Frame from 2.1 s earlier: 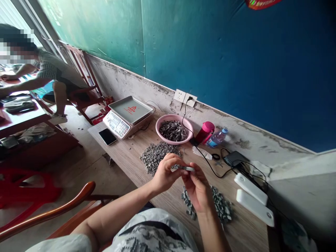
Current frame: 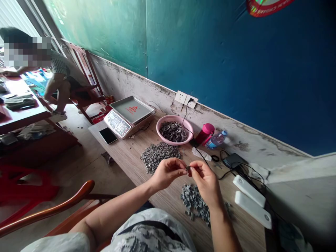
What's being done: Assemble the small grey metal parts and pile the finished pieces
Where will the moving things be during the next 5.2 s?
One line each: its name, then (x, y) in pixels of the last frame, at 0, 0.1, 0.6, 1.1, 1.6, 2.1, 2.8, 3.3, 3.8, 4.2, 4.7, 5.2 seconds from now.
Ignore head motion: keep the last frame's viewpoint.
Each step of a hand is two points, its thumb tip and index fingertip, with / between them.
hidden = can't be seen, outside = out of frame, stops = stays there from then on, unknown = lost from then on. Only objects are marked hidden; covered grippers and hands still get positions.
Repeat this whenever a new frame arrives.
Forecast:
small grey metal assembly: (188, 169) (189, 170) (189, 167) (189, 167) (188, 169) (188, 172) (186, 170) (186, 171) (185, 171) (185, 180) (185, 189) hidden
left hand: (188, 173)/(185, 171) (191, 173)/(185, 168) (188, 167)/(184, 163) (188, 171)/(187, 168) (184, 171)/(188, 170) (188, 172)/(186, 170) (186, 171)/(187, 169) (186, 172)/(186, 171) (186, 170)/(183, 170) (186, 178)/(187, 176) (180, 191)/(181, 189) (158, 170)/(160, 166)
right hand: (191, 167)/(191, 166) (191, 168)/(191, 166) (193, 168)/(191, 167) (189, 171)/(191, 165) (187, 172)/(189, 164) (190, 174)/(189, 165) (190, 169)/(193, 162) (187, 171)/(189, 166) (187, 172)/(188, 169) (185, 175)/(187, 174) (188, 189)/(187, 189) (186, 156)/(183, 154)

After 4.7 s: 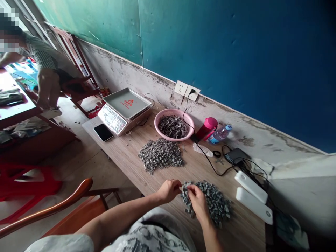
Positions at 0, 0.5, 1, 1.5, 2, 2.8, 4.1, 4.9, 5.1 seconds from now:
small flat grey sleeve piece: hidden hidden (190, 160) (185, 179) (175, 172) (181, 176) hidden hidden (182, 170)
small grey metal insert: hidden hidden hidden (166, 160) (173, 170) (178, 177) hidden hidden hidden
left hand: (180, 190)/(181, 188) (156, 168)/(160, 164) (159, 162)/(161, 165) (168, 157)/(169, 160) (175, 170)/(172, 170) (180, 179)/(184, 165) (178, 183)/(192, 176) (180, 173)/(182, 170) (182, 173)/(184, 168)
right hand: (188, 188)/(187, 188) (186, 152)/(183, 150) (192, 156)/(191, 156) (185, 179)/(183, 177) (178, 171)/(178, 168) (179, 179)/(182, 175) (174, 183)/(175, 182) (183, 170)/(187, 167) (190, 170)/(191, 165)

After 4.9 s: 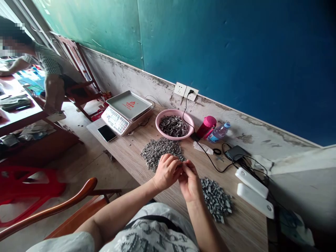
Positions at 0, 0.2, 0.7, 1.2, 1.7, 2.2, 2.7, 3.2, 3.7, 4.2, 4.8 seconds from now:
small flat grey sleeve piece: hidden (183, 164) (180, 168) (180, 169) (184, 163) (179, 161) (184, 164) (184, 164) (183, 166) (184, 168) (184, 172)
left hand: (181, 167)/(183, 164) (183, 166)/(184, 162) (185, 173)/(185, 167) (187, 174)/(187, 169) (184, 167)/(183, 166) (181, 164)/(179, 166) (186, 169)/(179, 165) (180, 170)/(181, 164) (182, 170)/(185, 165) (180, 171)/(185, 168) (186, 175)/(185, 171)
right hand: (184, 164)/(188, 162) (190, 163)/(192, 159) (188, 168)/(186, 169) (186, 167)/(190, 168) (183, 167)/(185, 166) (186, 164)/(184, 165) (188, 163)/(186, 162) (187, 166)/(184, 161) (184, 169)/(185, 162) (182, 171)/(183, 162) (184, 173)/(187, 163)

